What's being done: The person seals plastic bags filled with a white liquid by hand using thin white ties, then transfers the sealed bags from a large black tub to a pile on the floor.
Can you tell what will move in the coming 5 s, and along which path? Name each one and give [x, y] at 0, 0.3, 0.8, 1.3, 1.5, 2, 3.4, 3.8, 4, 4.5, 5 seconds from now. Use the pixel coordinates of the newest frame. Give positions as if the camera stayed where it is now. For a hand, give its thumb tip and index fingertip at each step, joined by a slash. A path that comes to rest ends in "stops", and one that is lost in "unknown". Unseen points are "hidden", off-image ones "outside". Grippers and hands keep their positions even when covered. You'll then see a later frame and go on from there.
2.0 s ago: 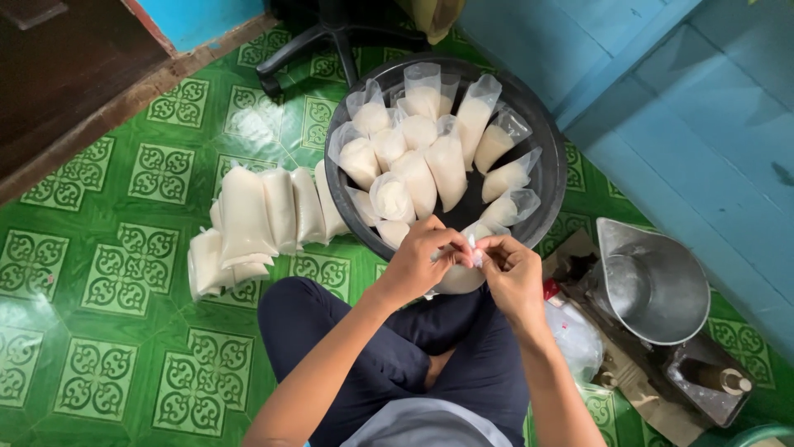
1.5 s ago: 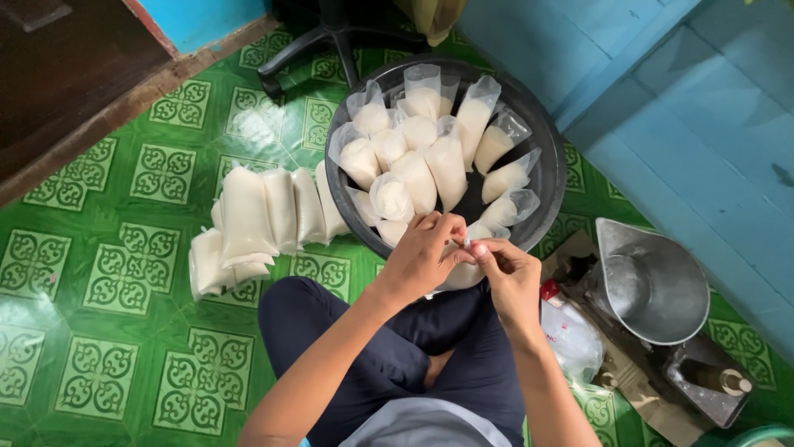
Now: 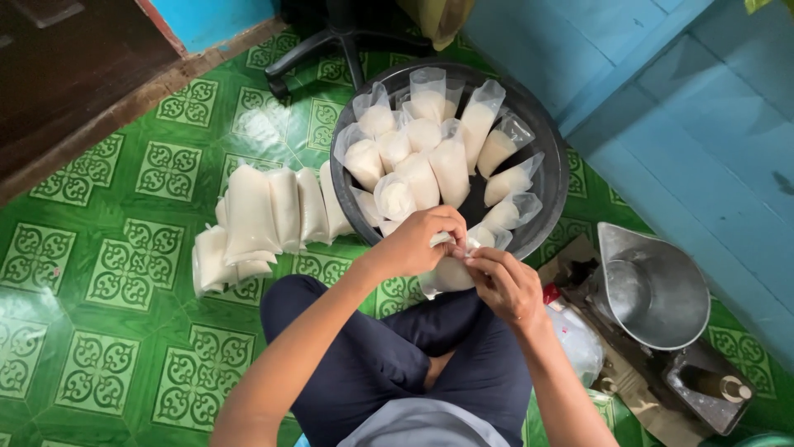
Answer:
knotted plastic bag with white filling: [449, 272] [449, 265] [449, 266] [449, 271] [449, 271] [459, 270] [547, 304] [540, 316] [537, 309] [498, 319] [460, 347]
left hand: [463, 249]/[456, 249] [461, 236]/[443, 242] [459, 246]/[449, 236] [462, 248]/[446, 250] [460, 246]/[451, 243] [472, 300]/[456, 241] [545, 404]/[499, 310] [556, 437]/[501, 321] [536, 407]/[492, 325] [436, 388]/[444, 327] [477, 410]/[468, 319]
right hand: [474, 256]/[470, 259] [473, 252]/[478, 261] [468, 257]/[474, 251] [468, 259]/[467, 270] [467, 256]/[471, 263] [495, 303]/[492, 297] [515, 361]/[532, 291] [506, 363]/[523, 302] [508, 361]/[519, 309] [542, 267]/[481, 271] [465, 328]/[422, 348]

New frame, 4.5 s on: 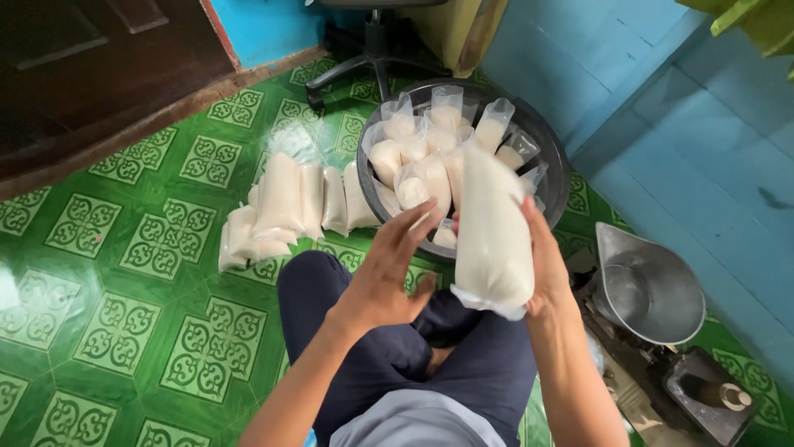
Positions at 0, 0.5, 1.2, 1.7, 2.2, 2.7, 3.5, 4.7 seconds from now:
knotted plastic bag with white filling: [494, 236] [460, 258] [425, 237] [376, 238] [328, 205] [349, 218] [344, 164] [340, 171]
left hand: [436, 278]/[447, 213] [470, 297]/[468, 219] [416, 202]/[415, 180] [323, 241]/[299, 230] [314, 229]/[298, 222] [304, 216]/[294, 211] [306, 228]/[297, 216] [313, 239]/[300, 228]
right hand: [531, 184]/[481, 198] [465, 248]/[426, 278] [424, 282]/[433, 256] [374, 252]/[388, 251] [332, 186]/[329, 211] [350, 204]/[355, 228] [337, 185]/[362, 172] [394, 274]/[391, 263]

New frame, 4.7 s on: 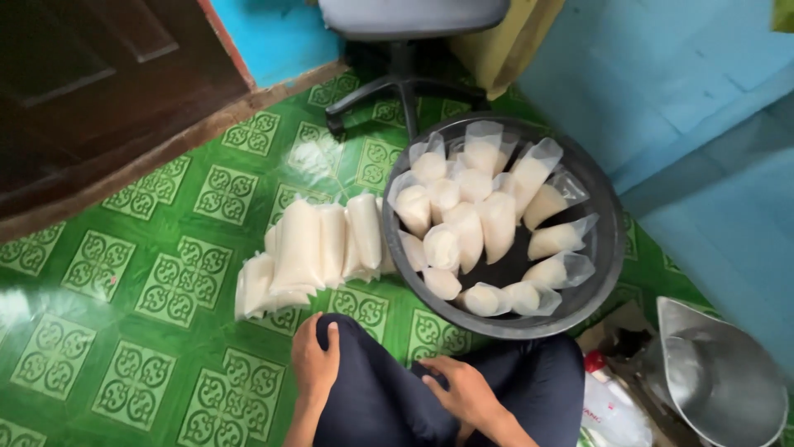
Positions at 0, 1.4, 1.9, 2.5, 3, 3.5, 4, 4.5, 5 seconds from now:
open plastic bag with white filling: [498, 225] [493, 218] [524, 236] [529, 224] [548, 276] [531, 336] [530, 331] [561, 316] [567, 296]
left hand: [335, 328]/[320, 314] [336, 319]/[322, 311] [336, 315]/[320, 307] [344, 312]/[330, 301] [491, 328]/[462, 273] [575, 399]/[546, 321] [575, 423]/[563, 340] outside/[556, 334] [543, 446]/[538, 351]
right hand: [429, 380]/[424, 362] [510, 199]/[516, 184] [557, 228]/[551, 226] [563, 215]/[556, 207] [605, 259]/[602, 250] [574, 381]/[596, 336] [544, 444]/[543, 343] [549, 424]/[557, 375] [553, 429]/[543, 362]

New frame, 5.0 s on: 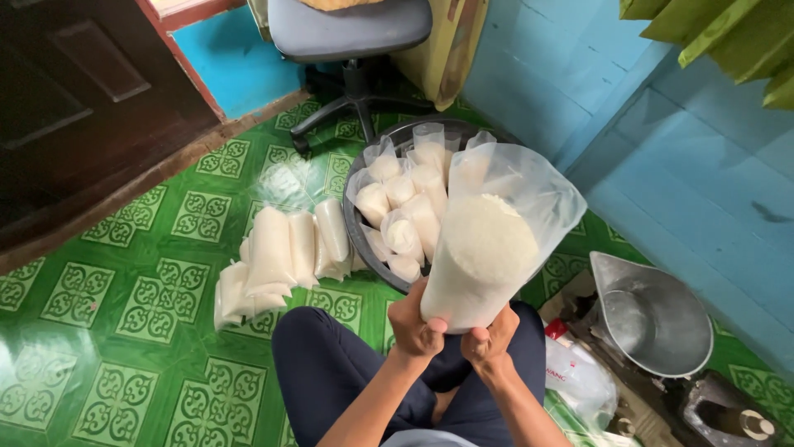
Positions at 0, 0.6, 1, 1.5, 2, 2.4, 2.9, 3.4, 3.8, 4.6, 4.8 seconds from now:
open plastic bag with white filling: [486, 248] [482, 250] [479, 257] [491, 275] [474, 279] [466, 266] [473, 273] [462, 281] [442, 266] [432, 287] [435, 305]
left hand: [442, 338]/[448, 280] [475, 338]/[445, 258] [478, 339]/[454, 260] [474, 332]/[443, 261] [478, 337]/[443, 258] [473, 321]/[442, 253] [485, 333]/[447, 249] [477, 334]/[442, 246] [466, 302]/[437, 254] [460, 321]/[441, 270] [461, 336]/[446, 282]
right hand: [463, 340]/[463, 299] [495, 338]/[475, 288] [492, 322]/[477, 292] [486, 312]/[478, 281] [509, 313]/[502, 283] [517, 314]/[511, 279] [505, 317]/[501, 274] [476, 313]/[475, 257] [489, 312]/[492, 191] [412, 305]/[451, 225] [423, 287]/[461, 269]

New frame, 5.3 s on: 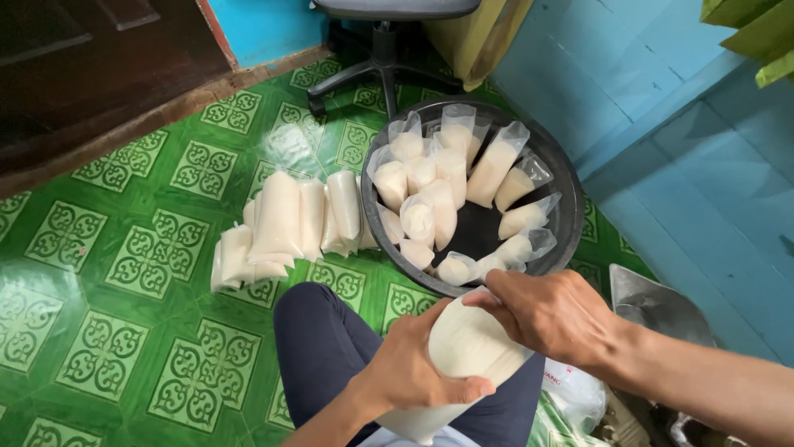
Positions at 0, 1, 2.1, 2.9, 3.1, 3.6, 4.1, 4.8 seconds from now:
open plastic bag with white filling: [468, 351] [474, 334] [497, 286] [470, 297] [471, 314] [471, 299] [482, 263] [481, 258]
left hand: [481, 390]/[476, 318] [493, 374]/[486, 298] [511, 329]/[488, 267] [496, 335]/[469, 290] [489, 354]/[469, 303] [492, 334]/[469, 288] [512, 293]/[474, 248] [505, 292]/[477, 242]
right hand: [483, 300]/[497, 300] [489, 322]/[528, 318] [619, 285]/[562, 228] [472, 255]/[516, 270] [485, 271]/[524, 279] [488, 280]/[513, 267] [531, 296]/[493, 249] [505, 276]/[494, 241]

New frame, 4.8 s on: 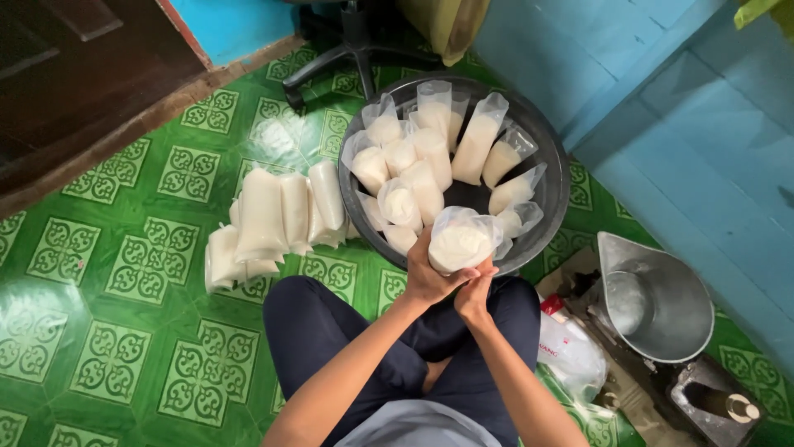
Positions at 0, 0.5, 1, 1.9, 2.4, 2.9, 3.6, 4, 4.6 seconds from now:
open plastic bag with white filling: [462, 243] [467, 254] [460, 255] [450, 251] [450, 247] [445, 254] [440, 255] [445, 254] [450, 249]
left hand: [486, 276]/[456, 227] [420, 275]/[446, 235] [419, 280]/[441, 233] [435, 277]/[445, 244] [477, 277]/[444, 231] [450, 254]/[440, 237] [440, 245]/[442, 240] [442, 247]/[443, 242] [433, 234]/[440, 228]
right hand: [488, 259]/[476, 224] [492, 261]/[474, 232] [505, 268]/[475, 228] [509, 257]/[446, 222] [506, 247]/[453, 214] [460, 249]/[465, 242] [461, 238]/[467, 237] [477, 255]/[479, 243] [465, 277]/[469, 185]

